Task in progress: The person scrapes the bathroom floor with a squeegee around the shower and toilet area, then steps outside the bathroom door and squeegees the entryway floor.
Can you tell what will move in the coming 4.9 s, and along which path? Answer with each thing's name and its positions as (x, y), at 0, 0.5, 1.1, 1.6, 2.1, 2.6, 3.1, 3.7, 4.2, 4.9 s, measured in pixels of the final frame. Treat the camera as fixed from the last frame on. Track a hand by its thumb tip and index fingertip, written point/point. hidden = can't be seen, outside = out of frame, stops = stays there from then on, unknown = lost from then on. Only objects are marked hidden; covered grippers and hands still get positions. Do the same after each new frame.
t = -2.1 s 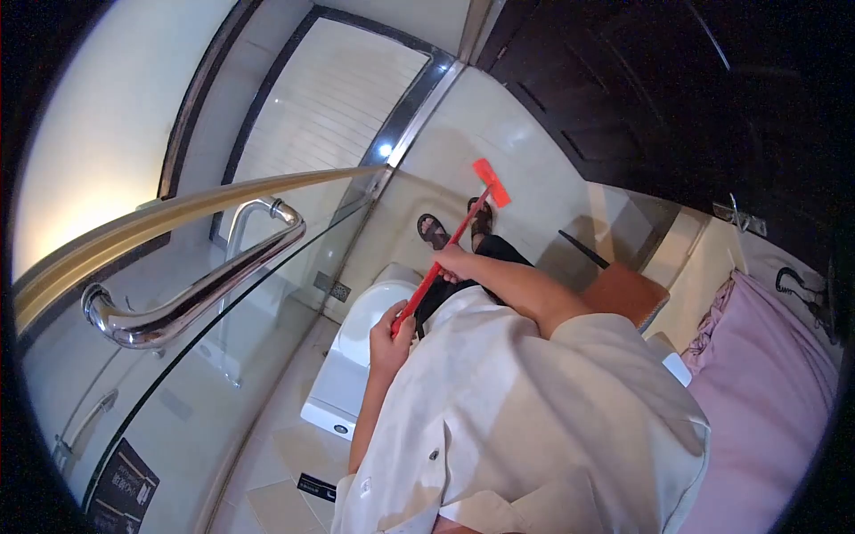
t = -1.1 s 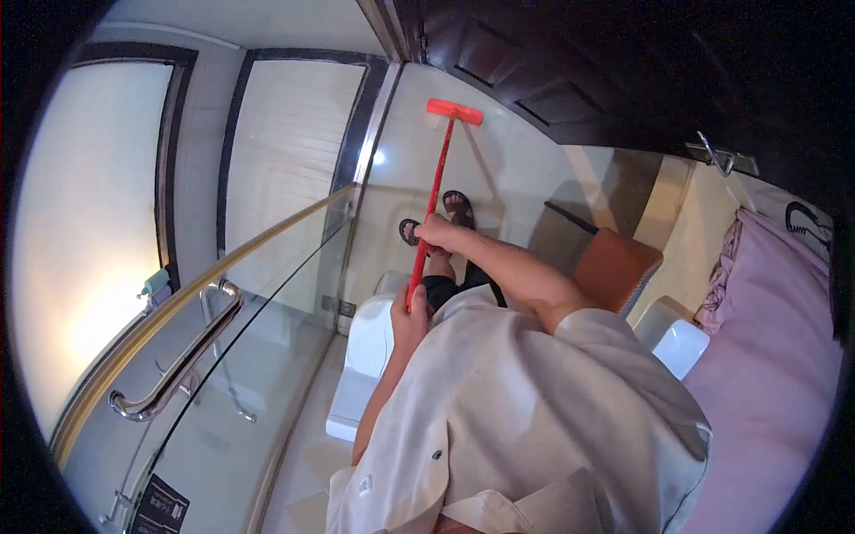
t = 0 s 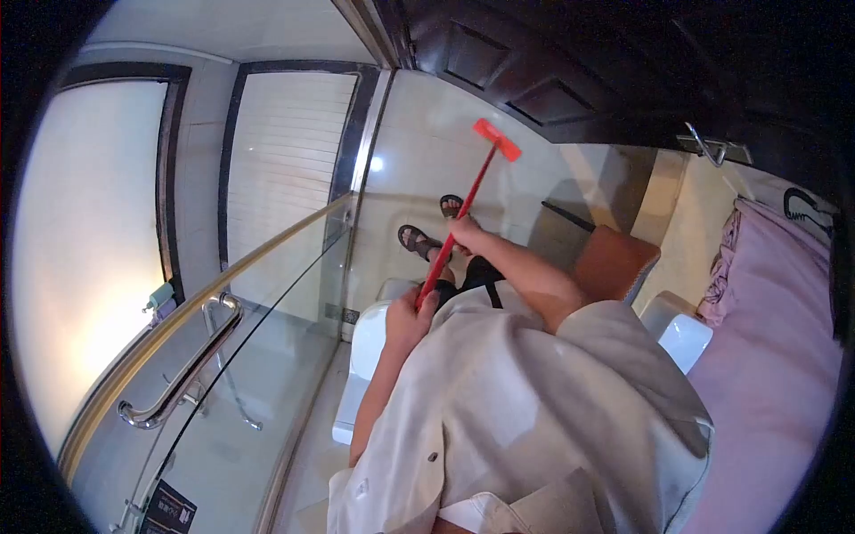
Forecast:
red long-handled floor squeegee: (472, 195) (467, 222) (508, 202) (500, 199) (517, 204) (550, 195) (563, 194) (581, 188) (561, 213) (517, 217)
left hand: (433, 294)/(425, 301) (414, 308)/(402, 316) (462, 279)/(448, 280) (439, 264)/(420, 262) (440, 247)/(422, 242) (479, 219)/(467, 213) (494, 220)/(483, 215) (522, 209)/(504, 206) (491, 235)/(475, 228) (433, 197)/(409, 189)
right hand: (447, 223)/(450, 238) (435, 245)/(439, 257) (474, 218)/(474, 226) (459, 215)/(459, 223) (472, 213)/(470, 215) (503, 192)/(498, 200) (527, 191)/(524, 197) (544, 184)/(538, 191) (511, 207)/(505, 216) (467, 191)/(462, 199)

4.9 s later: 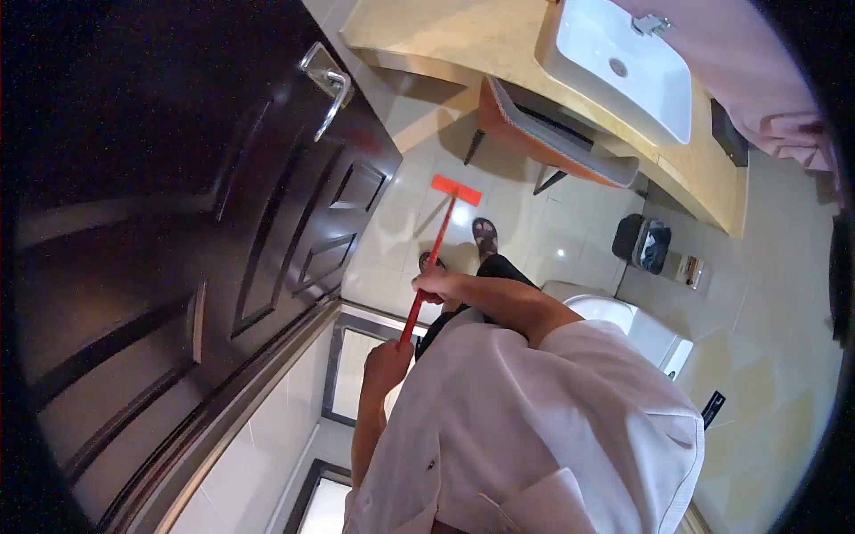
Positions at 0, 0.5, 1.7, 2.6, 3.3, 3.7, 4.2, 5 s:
red long-handled floor squeegee: (437, 247) (493, 224) (544, 221) (533, 261) (564, 237) (554, 243) (532, 259) (466, 247)
left hand: (409, 342)/(405, 353) (480, 299)/(468, 309) (535, 291)/(520, 295) (506, 345)/(492, 352) (533, 298)/(521, 302) (529, 315)/(515, 319) (489, 324)/(472, 333) (484, 336)/(481, 355)
right hand: (416, 287)/(422, 292) (471, 259)/(473, 266) (523, 257)/(527, 260) (485, 292)/(489, 299) (530, 259)/(529, 260) (513, 281)/(514, 277) (483, 290)/(484, 291) (450, 301)/(462, 311)

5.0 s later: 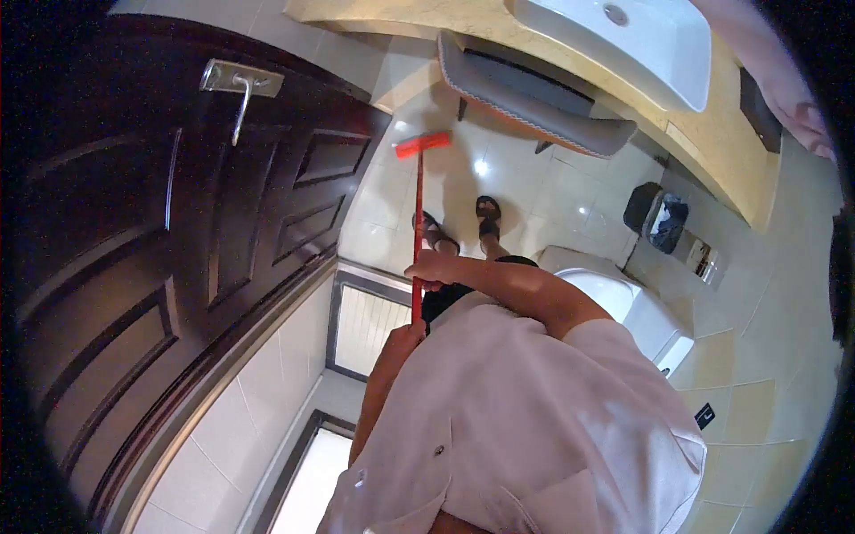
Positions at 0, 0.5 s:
red long-handled floor squeegee: (418, 220) (370, 253)
right hand: (405, 275)/(419, 285) (387, 297)/(399, 301)

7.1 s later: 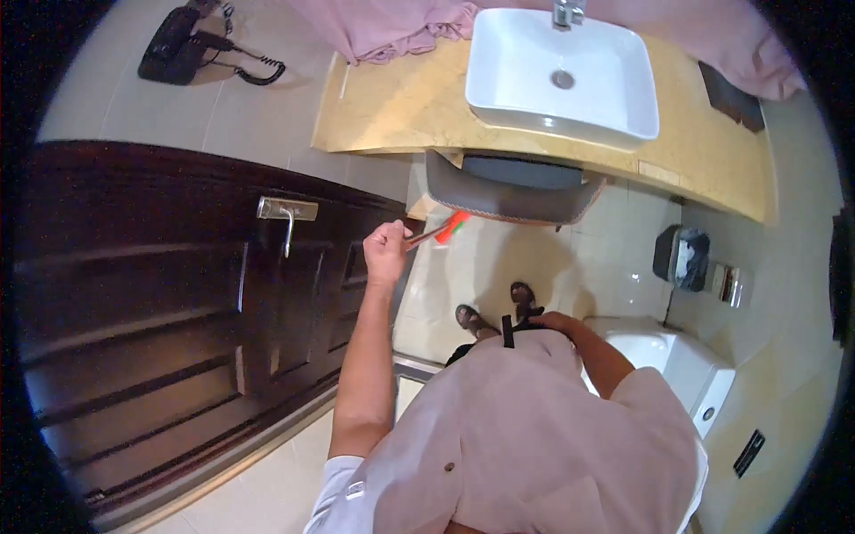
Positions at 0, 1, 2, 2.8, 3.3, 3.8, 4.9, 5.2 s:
red long-handled floor squeegee: (427, 236) (400, 226) (345, 255) (375, 247) (360, 272) (377, 277) (409, 304) (462, 280)
left hand: (398, 221)/(407, 235) (385, 209)/(394, 221) (359, 199)/(370, 206) (391, 213)/(398, 220) (379, 244)/(383, 243) (447, 256)/(436, 244) (395, 241)/(414, 251) (407, 248)/(412, 252)
right hand: (531, 323)/(530, 325) (547, 338)/(547, 334) (488, 247)/(502, 245) (356, 299)/(346, 290) (371, 321)/(357, 316) (389, 297)/(384, 287) (431, 278)/(414, 269) (457, 291)/(452, 284)

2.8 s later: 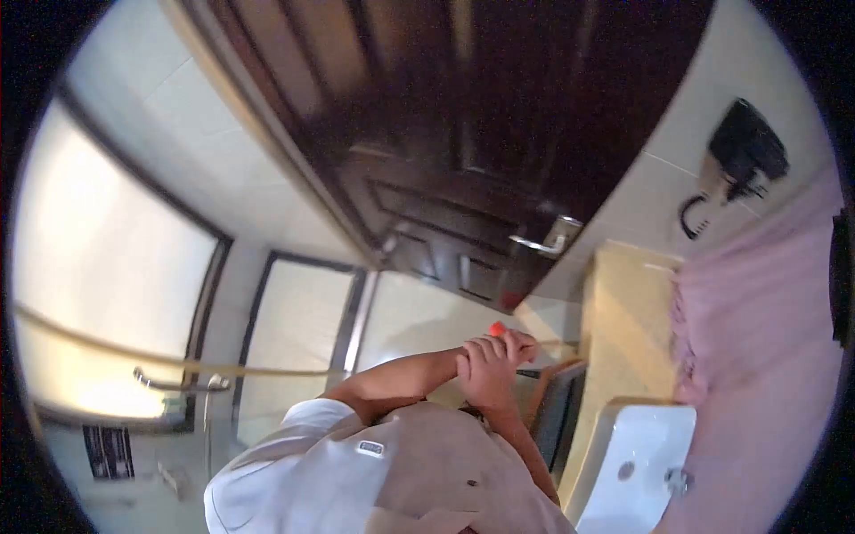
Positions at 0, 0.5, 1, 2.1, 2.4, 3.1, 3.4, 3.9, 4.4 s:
red long-handled floor squeegee: (497, 331) (478, 328) (471, 341) (447, 379) (461, 411) (457, 392) (465, 397) (478, 391) (473, 400)
dark wooden door with metal handle: (468, 120) (468, 120) (468, 120) (468, 120) (468, 120) (452, 34) (453, 30) (426, 38) (297, 121)
left hand: (528, 352)/(520, 356) (505, 354)/(505, 356) (485, 402)/(496, 393) (508, 381)/(497, 394) (501, 393)/(496, 391) (500, 269)/(511, 234) (490, 271)/(501, 239) (449, 295)/(457, 263) (379, 336)/(380, 306)
right hand: (463, 358)/(470, 345) (438, 361)/(442, 345) (457, 369)/(464, 359) (471, 402)/(478, 381) (452, 407)/(458, 400) (448, 394)/(455, 398) (457, 390)/(464, 396) (465, 383)/(464, 392) (462, 391)/(469, 397)

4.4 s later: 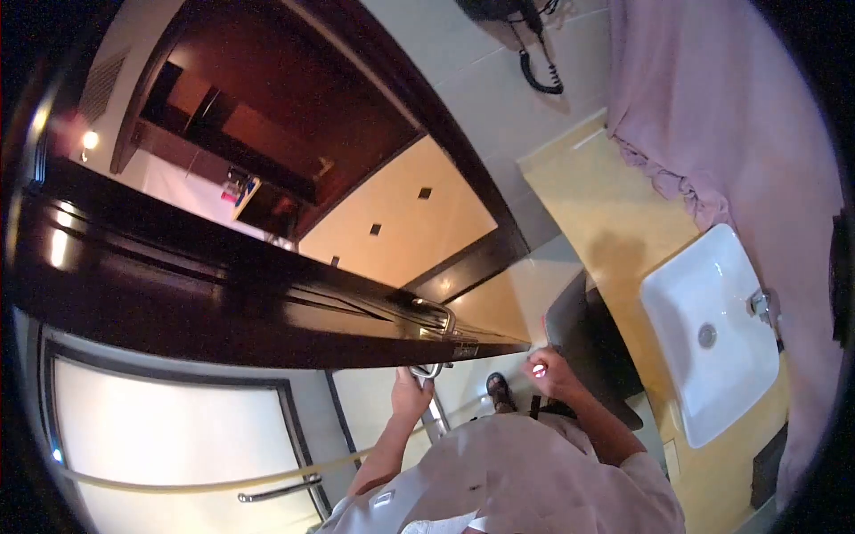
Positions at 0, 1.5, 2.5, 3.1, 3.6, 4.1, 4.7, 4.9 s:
red long-handled floor squeegee: (540, 368) (529, 328) (526, 333) (522, 330) (510, 316) (527, 268) (484, 318) (457, 331)
dark wooden door with metal handle: (240, 300) (267, 426) (287, 429) (304, 425) (295, 377) stops
left hand: (430, 382)/(411, 361) (474, 414)/(471, 409) (455, 434)/(452, 432) (447, 456)/(451, 453) (467, 429)/(473, 429) (445, 389)/(449, 390) (417, 365)/(425, 362) (413, 366)/(419, 362)
right hand: (525, 369)/(535, 368) (521, 347)/(526, 342) (510, 326)/(519, 326) (508, 339)/(515, 335) (495, 322)/(504, 331) (513, 304)/(509, 298) (469, 361)/(468, 358) (456, 376)/(455, 374)

